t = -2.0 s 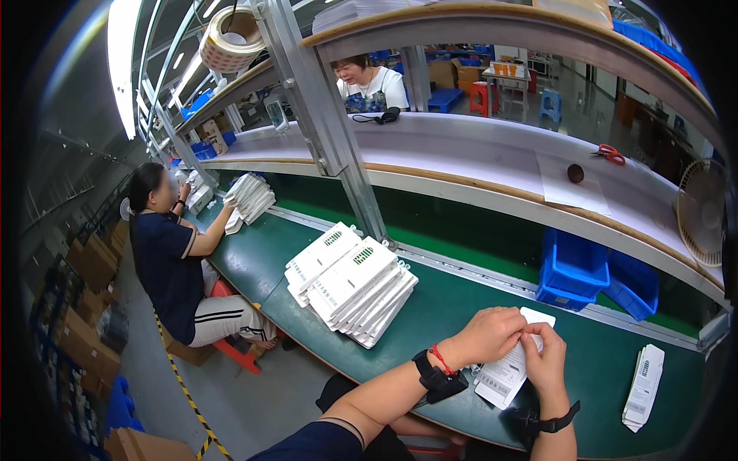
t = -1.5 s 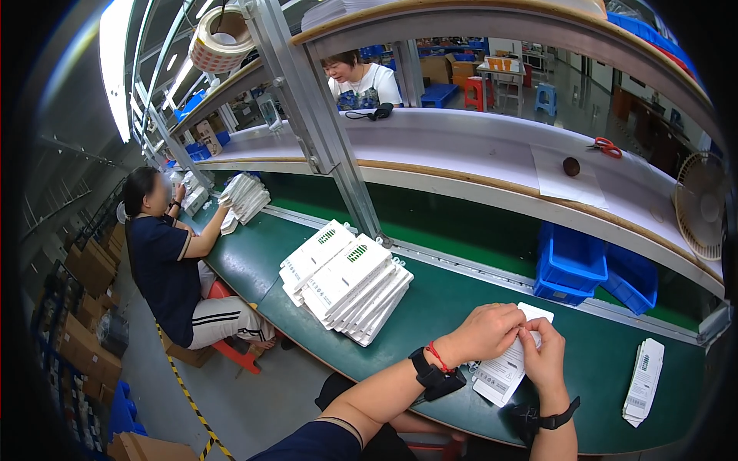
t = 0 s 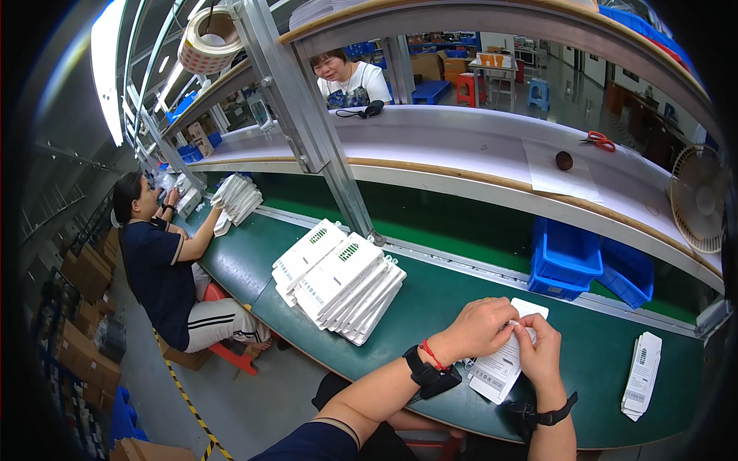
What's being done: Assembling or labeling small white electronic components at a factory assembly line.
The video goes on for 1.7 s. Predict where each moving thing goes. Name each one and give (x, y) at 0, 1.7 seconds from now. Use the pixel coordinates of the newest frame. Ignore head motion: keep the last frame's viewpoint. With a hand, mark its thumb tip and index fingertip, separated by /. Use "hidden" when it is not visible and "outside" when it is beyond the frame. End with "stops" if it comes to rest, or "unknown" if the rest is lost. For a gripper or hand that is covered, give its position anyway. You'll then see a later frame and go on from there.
right hand: (518, 327)/(520, 327) (504, 338)/(503, 324)

